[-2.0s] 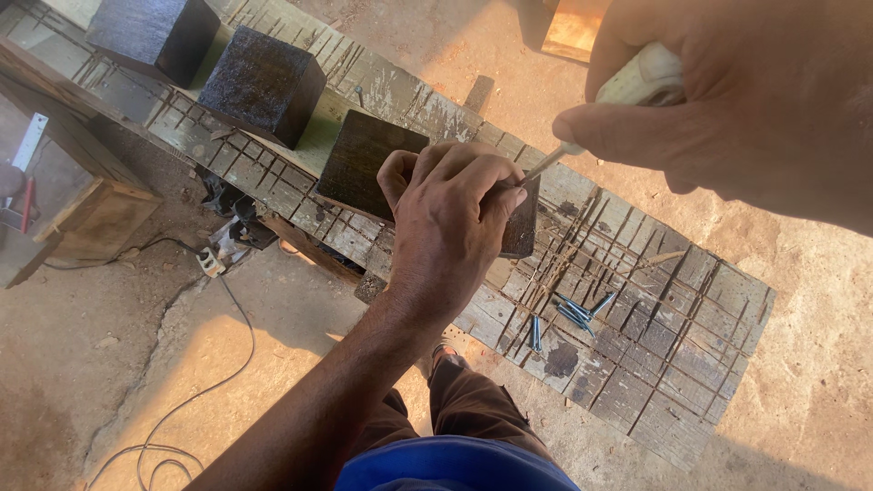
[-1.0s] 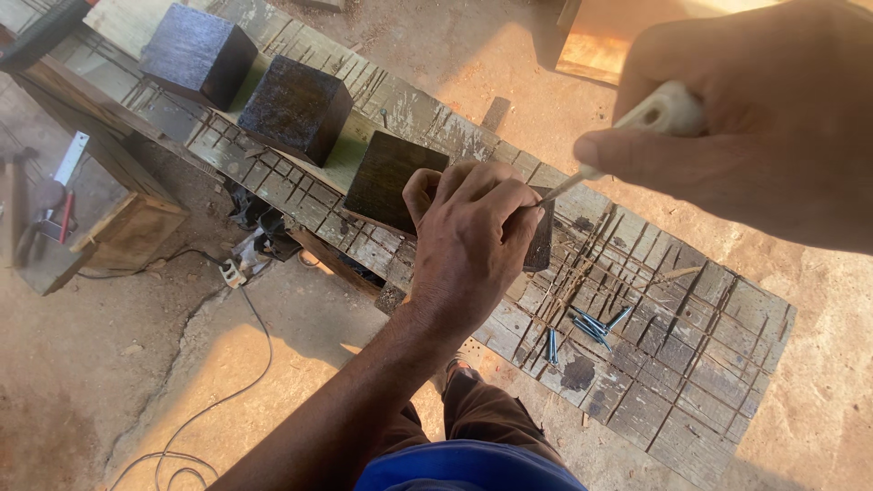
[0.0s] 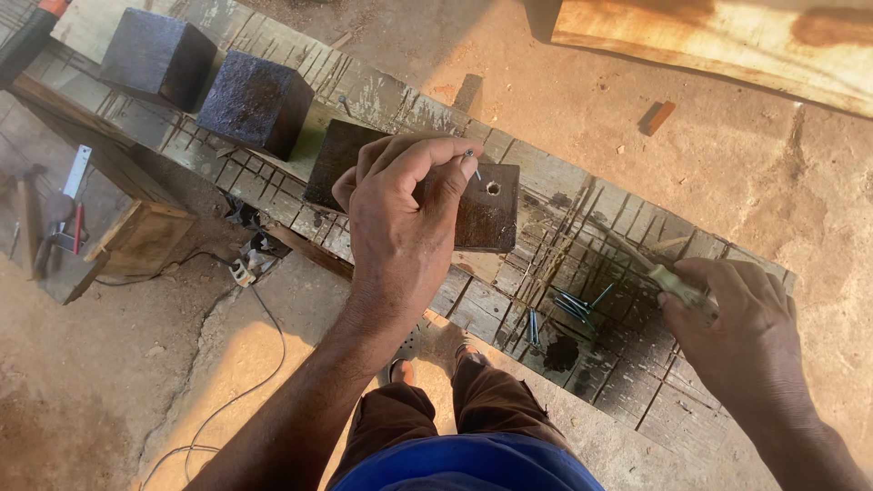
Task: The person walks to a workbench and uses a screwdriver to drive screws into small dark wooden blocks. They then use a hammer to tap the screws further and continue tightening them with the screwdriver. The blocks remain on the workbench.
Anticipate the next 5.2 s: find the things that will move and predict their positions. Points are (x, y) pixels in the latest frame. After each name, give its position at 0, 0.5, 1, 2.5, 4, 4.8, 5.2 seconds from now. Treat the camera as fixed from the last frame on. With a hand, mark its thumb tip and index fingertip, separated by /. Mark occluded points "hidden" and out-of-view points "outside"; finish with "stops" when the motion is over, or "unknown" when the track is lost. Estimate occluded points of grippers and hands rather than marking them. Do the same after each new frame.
screwdriver with pale green handle: (657, 274) (652, 261) hidden hidden hidden (674, 316) (674, 316)
claw hammer with wooden handle: (27, 225) (27, 225) (27, 225) (27, 225) (221, 428) outside outside
bluish metal screw: (475, 168) (350, 139) (69, 294) outside outside (216, 376) (466, 226)
left hand: (473, 162)/(474, 156) (313, 137)/(339, 137) (35, 288)/(60, 286) outside outside (199, 382)/(218, 365) (456, 216)/(453, 203)
right hand: (668, 304)/(684, 275) (665, 270)/(716, 235) unknown

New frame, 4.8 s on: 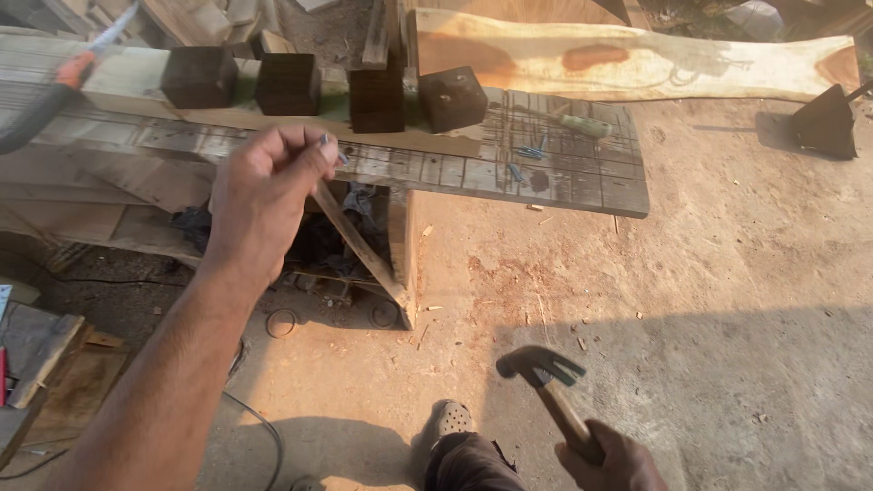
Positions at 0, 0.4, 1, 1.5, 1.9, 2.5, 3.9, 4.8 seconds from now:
claw hammer with wooden handle: (576, 430) (670, 309) (624, 313) (616, 308) (595, 272) (556, 206) (541, 175) (530, 169)
bluish metal screw: (336, 151) (439, 73) (459, 91) (462, 98) (464, 99) (465, 96) (464, 95) hidden
left hand: (330, 149)/(332, 151) (433, 62)/(428, 62) (455, 82)/(449, 81) (459, 97)/(457, 94) (460, 97)/(460, 93) (464, 88)/(460, 90) stops
right hand: (561, 447)/(578, 453) (639, 316)/(659, 335) (588, 309)/(604, 335) (583, 300)/(599, 324) (572, 239)/(587, 220) (532, 169)/(547, 148) (520, 140)/(538, 107) (505, 135)/(522, 101)

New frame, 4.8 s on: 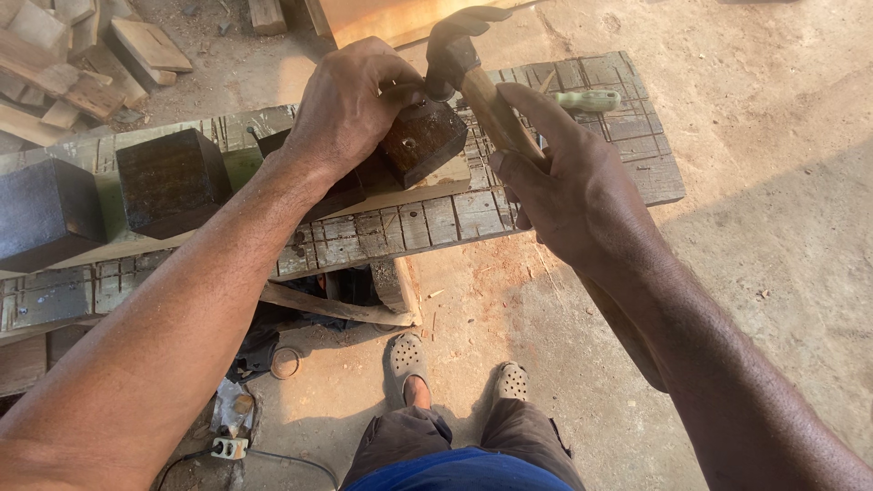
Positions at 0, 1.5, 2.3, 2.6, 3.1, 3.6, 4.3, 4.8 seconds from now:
claw hammer with wooden handle: (548, 198) (551, 189) (542, 193) (540, 191) (541, 191) (531, 188) (549, 195) (629, 241)
left hand: (420, 91)/(415, 89) (417, 98)/(412, 95) (416, 100)/(412, 92) (424, 103)/(417, 93) (414, 101)/(410, 95) (401, 98)/(397, 92) (417, 92)/(409, 96) (443, 74)/(431, 78)
right hand: (505, 164)/(511, 100) (507, 158)/(516, 89) (498, 166)/(507, 101) (488, 157)/(493, 84) (496, 163)/(502, 95) (479, 155)/(480, 79) (504, 163)/(521, 84) (595, 193)/(618, 141)

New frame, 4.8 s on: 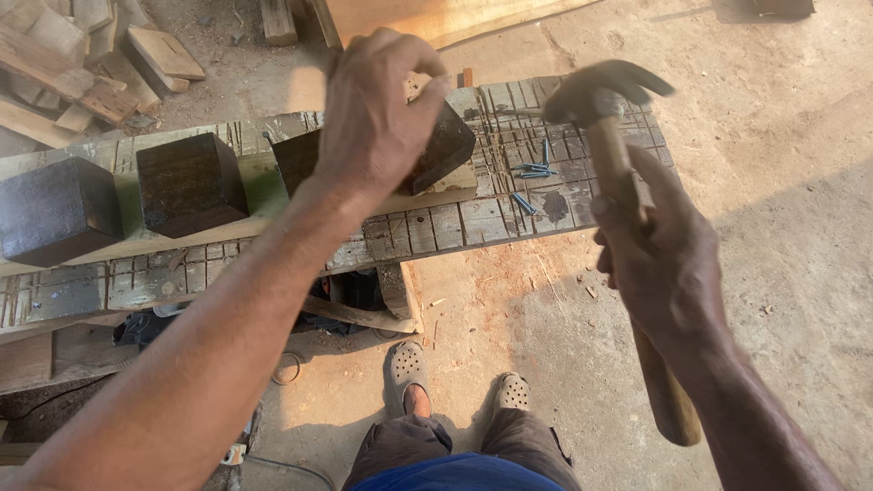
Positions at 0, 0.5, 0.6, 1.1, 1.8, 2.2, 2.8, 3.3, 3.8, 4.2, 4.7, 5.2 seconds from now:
claw hammer with wooden handle: (634, 252) (708, 330) (716, 335) (742, 336) (684, 307) (676, 315) (672, 316) (642, 292) (610, 275) (589, 271) (579, 268) (573, 262)
bluish metal screw: (546, 150) (546, 150) (546, 150) (496, 145) (397, 136) (415, 150) stops
left hand: (456, 87)/(444, 90) (527, 153)/(521, 166) (530, 149)/(519, 158) (541, 127)/(540, 134) (397, 127)/(397, 113) (411, 141)/(412, 136) (417, 153)/(416, 151) stops
right hand: (602, 205)/(624, 155) (686, 287)/(701, 256) (693, 292)/(706, 263) (721, 292)/(729, 267) (657, 259)/(667, 235) (650, 266)/(660, 242) (646, 269)/(657, 244) (613, 254)/(627, 220) (579, 249)/(586, 212) (555, 246)/(564, 207) (546, 244)/(556, 196) (540, 236)/(549, 193)

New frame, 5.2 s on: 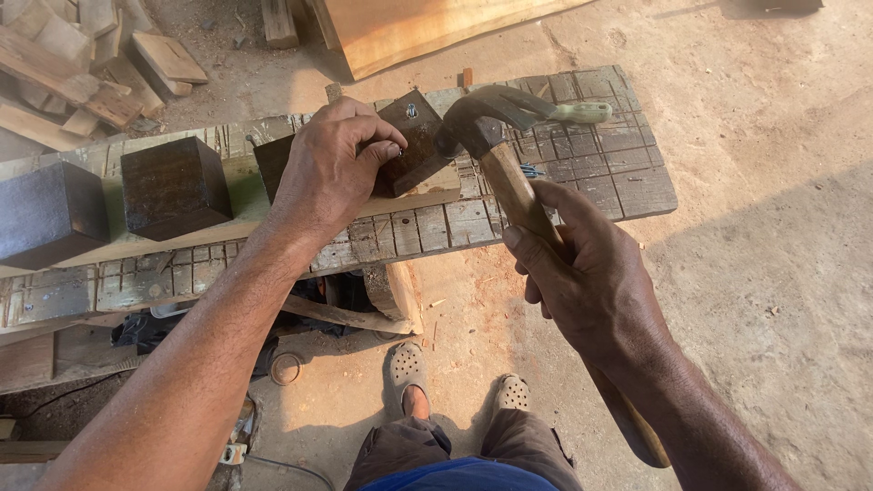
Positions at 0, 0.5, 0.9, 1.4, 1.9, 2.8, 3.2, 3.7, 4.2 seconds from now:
claw hammer with wooden handle: (552, 263) (540, 255) (532, 236) (538, 234) (554, 244) (533, 238) (529, 235) (523, 231) (522, 228)
right hand: (517, 238)/(529, 193) (495, 232)/(510, 187) (496, 220)/(504, 185) (500, 214)/(513, 171) (515, 219)/(522, 185) (491, 216)/(502, 173) (485, 218)/(500, 167) (473, 218)/(491, 174) (476, 219)/(491, 178)

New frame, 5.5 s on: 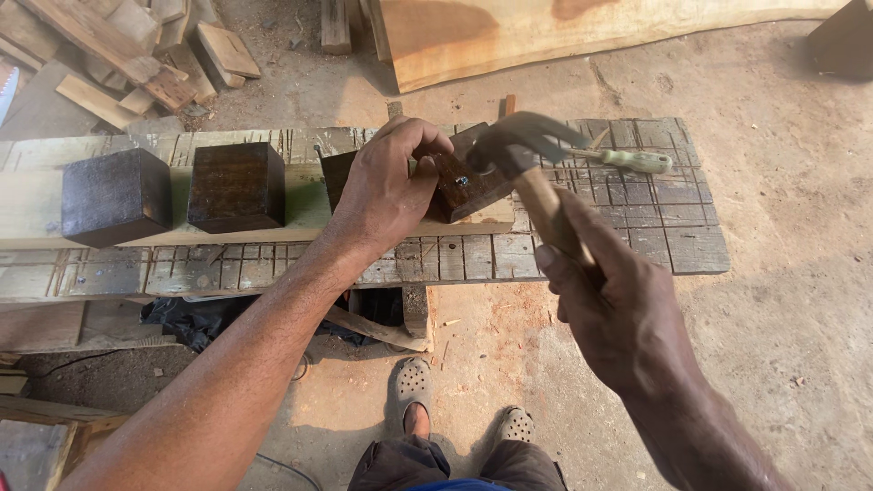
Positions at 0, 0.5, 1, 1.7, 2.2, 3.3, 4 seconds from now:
screwdriver with pale green handle: (610, 158) (610, 158) (610, 158) (610, 158) (625, 131) (662, 232) (645, 268)
claw hammer with wooden handle: (587, 270) (725, 303) (714, 269) (655, 244) stops
dark wooden block with two holes: (469, 173) (469, 173) (469, 173) (469, 173) (440, 161) (463, 165) (460, 169)
left hand: (425, 163)/(440, 154) (436, 124)/(435, 117) (419, 184)/(410, 170) (450, 239)/(394, 214) (425, 229)/(378, 133) (435, 209)/(447, 115) (443, 209)/(429, 94)
right hand: (552, 259)/(567, 207) (701, 297)/(729, 271) (681, 279)/(683, 241) (619, 177)/(625, 145) (625, 141)/(633, 145) (629, 248)/(631, 238) (613, 292)/(612, 263)

